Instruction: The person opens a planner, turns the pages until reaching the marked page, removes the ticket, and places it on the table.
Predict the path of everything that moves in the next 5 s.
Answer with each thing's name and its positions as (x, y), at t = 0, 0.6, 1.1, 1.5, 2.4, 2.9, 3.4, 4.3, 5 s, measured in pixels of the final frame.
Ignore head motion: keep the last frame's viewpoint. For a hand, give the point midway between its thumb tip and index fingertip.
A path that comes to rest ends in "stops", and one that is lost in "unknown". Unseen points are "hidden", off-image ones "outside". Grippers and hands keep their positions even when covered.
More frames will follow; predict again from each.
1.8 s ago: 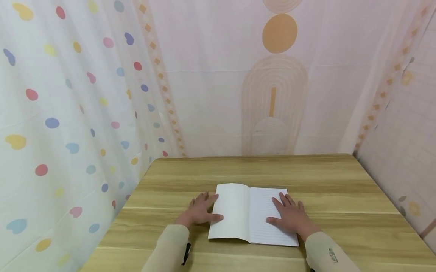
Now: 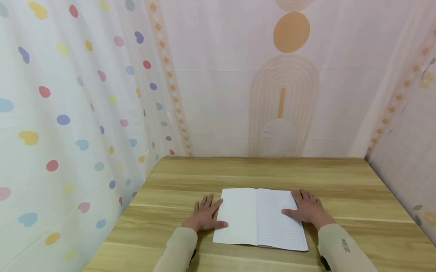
right hand: (277, 200) (274, 201) (275, 191) (264, 178) (237, 221) (267, 202) (276, 200) (277, 200) (274, 194)

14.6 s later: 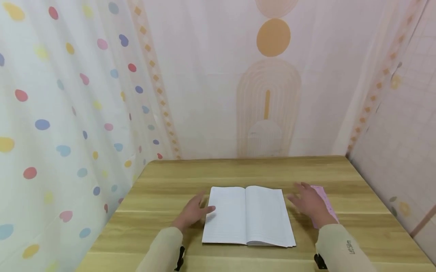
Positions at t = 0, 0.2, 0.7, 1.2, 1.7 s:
right hand: (280, 189) (267, 196) (266, 211) (266, 212) unknown

